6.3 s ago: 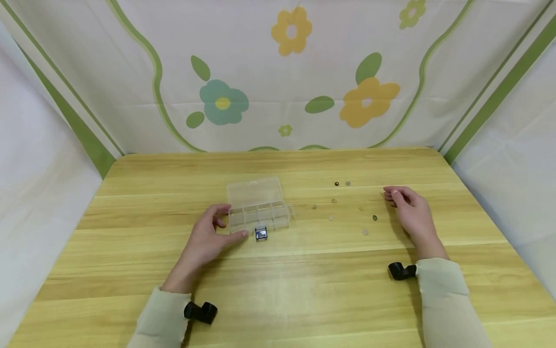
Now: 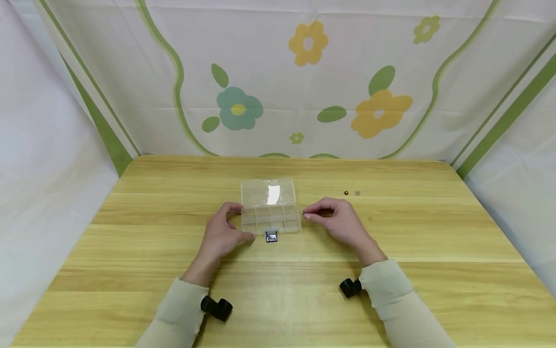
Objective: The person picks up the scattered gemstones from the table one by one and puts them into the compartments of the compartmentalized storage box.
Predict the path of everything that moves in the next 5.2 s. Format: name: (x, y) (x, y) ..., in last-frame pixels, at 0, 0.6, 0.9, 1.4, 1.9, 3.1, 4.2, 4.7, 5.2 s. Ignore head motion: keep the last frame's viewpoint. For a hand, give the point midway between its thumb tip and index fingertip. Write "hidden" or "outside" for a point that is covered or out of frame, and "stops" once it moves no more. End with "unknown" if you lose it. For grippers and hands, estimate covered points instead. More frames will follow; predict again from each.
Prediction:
dark gemstone: (303, 214) (297, 219) (296, 221) (290, 227) stops
right hand: (305, 216) (298, 221) (297, 222) (298, 223) (298, 223) (298, 223) (327, 208) (325, 212) (323, 216)

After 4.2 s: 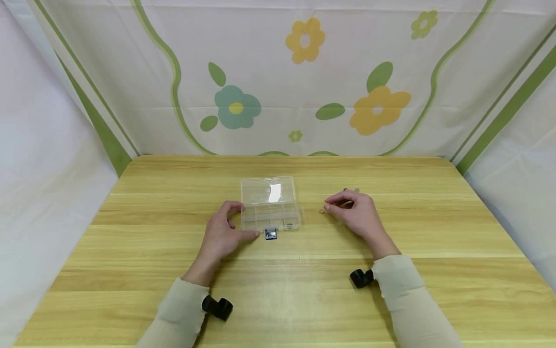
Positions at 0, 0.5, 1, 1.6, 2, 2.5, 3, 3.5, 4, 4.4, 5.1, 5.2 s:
small amber gemstone: (321, 211) (321, 211) (321, 210) (321, 210) (321, 210) (321, 209) (321, 208) (318, 204) (306, 207) (302, 207) stops
right hand: (327, 206) (324, 210) (322, 213) (322, 213) (322, 213) (322, 212) (323, 210) (320, 206) (308, 209) (302, 209) stops

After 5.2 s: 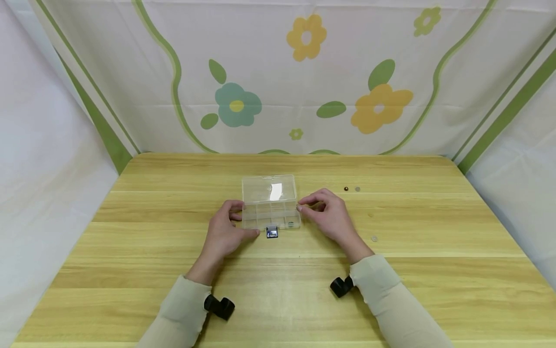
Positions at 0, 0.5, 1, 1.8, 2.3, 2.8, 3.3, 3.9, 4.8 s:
right hand: (299, 207) (296, 208) (296, 208) (296, 207) (300, 205) (313, 200) (334, 193) (348, 200) (344, 205)

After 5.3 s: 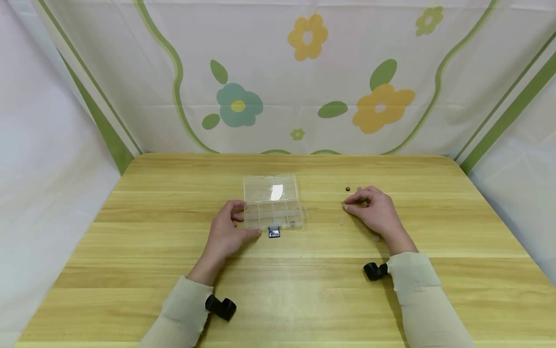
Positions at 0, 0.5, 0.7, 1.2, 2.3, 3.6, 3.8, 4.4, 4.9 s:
small pale gemstone: (343, 204) (342, 204) (342, 204) (342, 204) (332, 202) (315, 205) (310, 205) (297, 211) (288, 215)
right hand: (346, 205) (346, 205) (346, 205) (346, 205) (334, 204) (317, 207) (312, 208) (299, 213) (289, 218)

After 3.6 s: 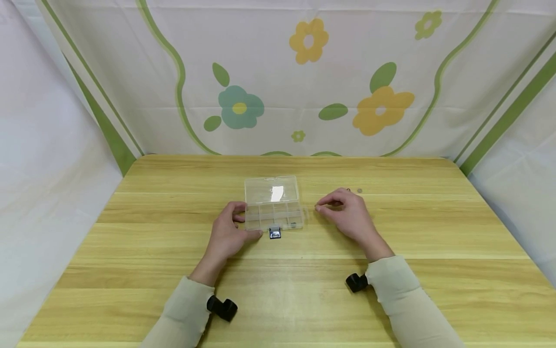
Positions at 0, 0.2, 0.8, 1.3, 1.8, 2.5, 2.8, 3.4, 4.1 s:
small pale gemstone: (316, 206) (311, 206) (298, 212) (289, 216) (287, 217) (286, 217) (286, 217) hidden hidden
right hand: (318, 208) (313, 209) (300, 214) (290, 219) stops

